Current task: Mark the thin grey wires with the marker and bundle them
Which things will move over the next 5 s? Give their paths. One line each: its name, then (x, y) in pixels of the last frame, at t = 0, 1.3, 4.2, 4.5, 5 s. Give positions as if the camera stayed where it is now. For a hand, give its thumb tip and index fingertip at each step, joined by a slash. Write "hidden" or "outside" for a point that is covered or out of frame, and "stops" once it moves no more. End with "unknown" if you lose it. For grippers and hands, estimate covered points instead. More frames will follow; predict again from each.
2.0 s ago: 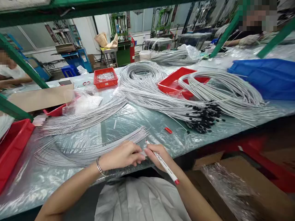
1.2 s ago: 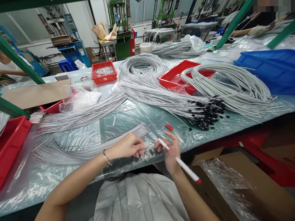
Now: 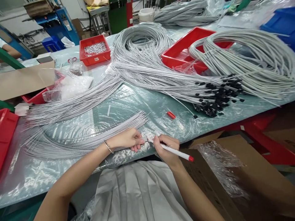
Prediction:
white marker with red end: (171, 150) (164, 165) (164, 143) stops
small bunch of thin grey wires: (92, 149) (107, 160) hidden hidden hidden
left hand: (149, 142)/(141, 147) (160, 169)/(145, 134) unknown
right hand: (155, 138)/(161, 148) (147, 140)/(144, 150) (149, 131)/(145, 133) stops

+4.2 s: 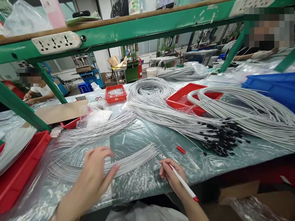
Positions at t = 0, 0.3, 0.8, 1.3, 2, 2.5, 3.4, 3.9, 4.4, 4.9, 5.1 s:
white marker with red end: (180, 179) (179, 179) (178, 180) (178, 179) (178, 180) (172, 176) (187, 179) (179, 185) stops
small bunch of thin grey wires: hidden hidden (98, 162) (98, 161) (95, 162) (109, 181) (102, 179) (102, 182) (100, 182) stops
right hand: (163, 163)/(160, 165) (163, 164)/(159, 165) (163, 164)/(159, 165) (162, 164)/(158, 165) (162, 164)/(158, 165) (155, 160)/(152, 168) (167, 164)/(165, 165) (156, 167)/(161, 182) (156, 168)/(160, 182) (157, 167)/(161, 179) (156, 167)/(159, 179)

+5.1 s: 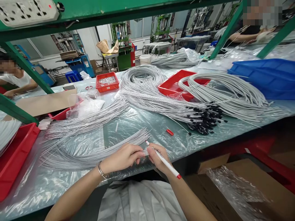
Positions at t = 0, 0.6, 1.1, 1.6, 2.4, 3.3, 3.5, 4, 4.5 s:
white marker with red end: (164, 161) (163, 163) (159, 166) (157, 169) (160, 166) (164, 163) (163, 162) (164, 161) (166, 162)
small bunch of thin grey wires: (94, 165) (93, 165) (93, 161) (93, 163) (92, 161) (94, 165) (93, 166) (94, 164) (94, 157)
left hand: (145, 153)/(140, 163) (145, 154)/(142, 162) (146, 148)/(142, 156) (148, 150)/(144, 157) (149, 148)/(145, 155) (148, 159)/(150, 138) (146, 157)/(145, 155) (147, 157)/(142, 162) (146, 146)/(141, 153)
right hand: (146, 147)/(149, 158) (147, 149)/(149, 155) (150, 149)/(149, 138) (147, 152)/(149, 140) (150, 150)/(149, 139) (145, 151)/(152, 159) (145, 150)/(154, 157) (145, 150)/(152, 156) (151, 146)/(143, 140)

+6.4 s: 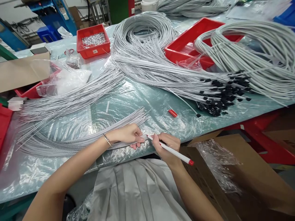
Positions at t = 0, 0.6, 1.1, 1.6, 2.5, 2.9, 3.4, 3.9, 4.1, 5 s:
white marker with red end: (171, 150) (174, 152) (183, 161) (167, 174) (167, 144) (167, 144) (174, 154) (169, 157) (170, 159) (186, 159)
small bunch of thin grey wires: (88, 147) (88, 149) (85, 163) (104, 167) (54, 102) hidden hidden hidden hidden hidden
small bunch of thin grey wires: hidden hidden hidden hidden hidden hidden (77, 142) (80, 152) (94, 166) (62, 180)
left hand: (148, 143)/(140, 145) (147, 142)/(140, 146) (152, 148)/(147, 154) (161, 182)/(147, 134) (74, 92)/(72, 96) (99, 126)/(96, 125) (103, 130)/(97, 135) (102, 146)/(106, 148) (116, 171)/(117, 172) (132, 154)/(134, 157)
right hand: (155, 135)/(158, 145) (156, 138)/(162, 148) (161, 140)/(155, 140) (150, 146)/(145, 156) (156, 136)/(152, 139) (155, 136)/(151, 140) (155, 138)/(152, 141) (148, 147)/(142, 136) (147, 142)/(143, 146) (162, 139)/(160, 126)

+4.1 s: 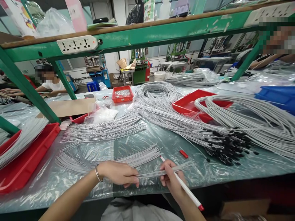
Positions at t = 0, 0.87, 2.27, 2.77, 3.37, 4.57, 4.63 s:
white marker with red end: (182, 183) (192, 181) (178, 188) (179, 188) (179, 188) (180, 184) (179, 187)
small bunch of thin grey wires: (124, 175) (107, 175) (106, 174) (108, 172) (107, 172) (106, 168) (106, 168)
left hand: (140, 181)/(139, 188) (153, 167)/(153, 175) (157, 175)/(155, 180) (160, 176)/(154, 183) (161, 177)/(156, 183) (163, 173)/(156, 180) (162, 176)/(158, 182)
right hand: (163, 165)/(160, 171) (174, 162)/(172, 153) (157, 167)/(163, 183) (158, 168)/(162, 181) (157, 167)/(162, 179) (158, 169)/(163, 175) (156, 170)/(163, 178)

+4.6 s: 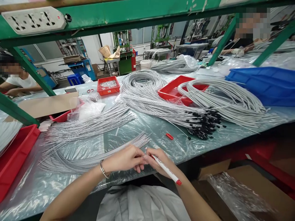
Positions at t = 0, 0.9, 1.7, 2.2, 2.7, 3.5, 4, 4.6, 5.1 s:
white marker with red end: (165, 168) (169, 171) (185, 165) (171, 163) (172, 164) (186, 169) (161, 168) (166, 167) (166, 160)
small bunch of thin grey wires: (94, 165) (94, 161) (103, 162) (105, 159) (105, 159) (104, 159) (102, 165) (119, 162) (84, 132)
left hand: (149, 161)/(147, 167) (147, 151)/(143, 160) (153, 157)/(146, 162) (153, 157)/(147, 163) (152, 157)/(147, 162) (152, 154)/(145, 159) (155, 149)/(153, 157) (140, 165)/(137, 155) (101, 131)/(102, 133)
right hand: (144, 157)/(151, 163) (152, 150)/(145, 144) (169, 150)/(167, 150) (158, 152)/(159, 157) (159, 152)/(162, 160) (172, 149)/(165, 147) (143, 157)/(143, 155) (153, 148)/(150, 159) (153, 151)/(149, 151)

